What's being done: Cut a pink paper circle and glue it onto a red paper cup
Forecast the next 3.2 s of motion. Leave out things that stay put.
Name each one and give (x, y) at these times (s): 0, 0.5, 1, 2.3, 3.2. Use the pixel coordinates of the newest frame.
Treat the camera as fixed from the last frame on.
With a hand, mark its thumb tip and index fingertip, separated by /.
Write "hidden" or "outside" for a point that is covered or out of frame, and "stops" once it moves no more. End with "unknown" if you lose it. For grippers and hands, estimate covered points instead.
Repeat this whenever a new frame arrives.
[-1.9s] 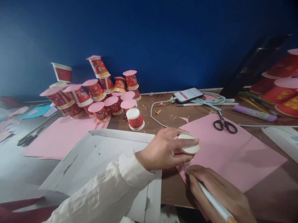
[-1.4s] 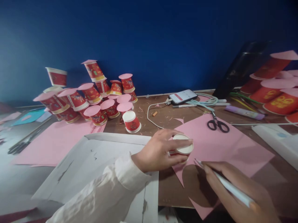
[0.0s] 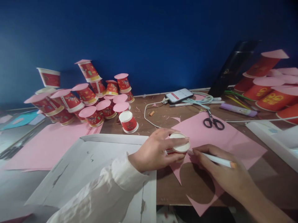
white marker with orange end: (212, 159) (208, 153) (208, 154) (200, 191) (192, 185)
right hand: (195, 153)/(194, 154) (190, 147)/(189, 149) (191, 148)/(191, 153) (189, 181)/(182, 178) (178, 174)/(177, 174)

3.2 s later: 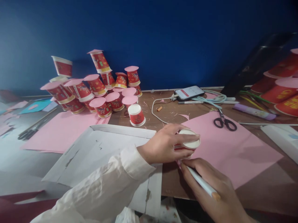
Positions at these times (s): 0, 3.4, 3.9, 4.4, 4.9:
white marker with orange end: (200, 181) (169, 118) (169, 119) (174, 118) (187, 118)
right hand: (186, 169)/(185, 169) (171, 135)/(172, 135) (172, 137)/(172, 136) (175, 132)/(178, 133) (182, 128)/(183, 129)

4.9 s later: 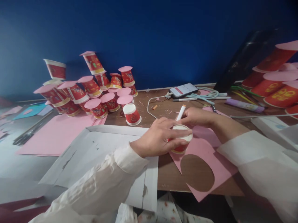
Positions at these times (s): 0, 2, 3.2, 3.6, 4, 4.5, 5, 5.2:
red paper cup with white seam: (181, 139) (159, 110) (153, 105) stops
white marker with orange end: (181, 114) hidden (206, 115) (180, 112) (185, 106) (214, 102) (200, 109) (199, 110)
left hand: (187, 142)/(192, 135) (164, 113)/(157, 97) (162, 119)/(165, 117) (164, 126)/(166, 130) (163, 124)/(164, 129) (135, 102)/(138, 98) (159, 126)/(161, 128) (147, 124)/(151, 121)

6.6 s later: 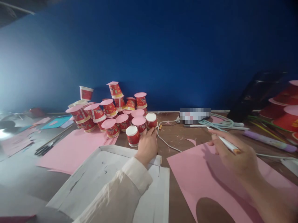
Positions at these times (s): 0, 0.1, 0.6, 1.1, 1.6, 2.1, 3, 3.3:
white marker with orange end: (225, 142) (225, 141) (220, 143) (217, 145) (221, 145) (218, 142) (215, 137) (213, 137)
small orange marker cap: hidden hidden hidden hidden (185, 129) (187, 131) (191, 135) (191, 135)
left hand: (155, 138)/(156, 131) (155, 137)/(158, 132) (167, 131)/(167, 129) (166, 131)/(166, 130) (190, 133)/(189, 129) (187, 130)/(186, 128) (193, 132)/(192, 134) (196, 134)/(193, 134)
right hand: (214, 136)/(211, 130) (214, 136)/(210, 131) (209, 140)/(204, 133) (206, 141)/(200, 135) (206, 140)/(200, 132) (209, 139)/(206, 137) (212, 134)/(209, 140) (209, 134)/(210, 138)

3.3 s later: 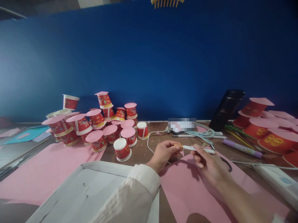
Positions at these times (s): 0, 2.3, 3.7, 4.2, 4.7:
white marker with orange end: (197, 149) hidden (226, 147) stops
small orange marker cap: (178, 146) hidden (219, 137) stops
pink paper sheet with round hole: (205, 190) (182, 144) (184, 143) (183, 143) (181, 140)
black-handled scissors: (223, 160) (234, 132) (210, 138) (213, 138) (216, 138)
left hand: (183, 146)/(180, 146) (163, 128)/(161, 130) (176, 140)/(182, 140) (171, 155)/(172, 149) unknown
right hand: (194, 146)/(195, 149) (224, 130)/(223, 123) (201, 139)/(200, 134) unknown

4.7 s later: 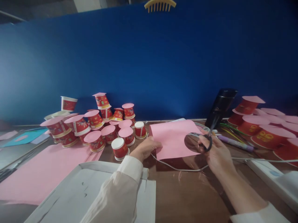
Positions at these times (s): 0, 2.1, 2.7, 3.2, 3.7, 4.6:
pink paper sheet with round hole: (177, 139) (191, 140) (183, 138) (166, 129) (170, 133) (171, 133)
black-handled scissors: (208, 135) (230, 136) (219, 135) (183, 152) (179, 153) (180, 152)
right hand: (200, 136)/(201, 131) (215, 133)/(222, 129) (206, 135)/(212, 130) (177, 158)/(176, 152) (172, 160)/(172, 158) (174, 157)/(176, 159)

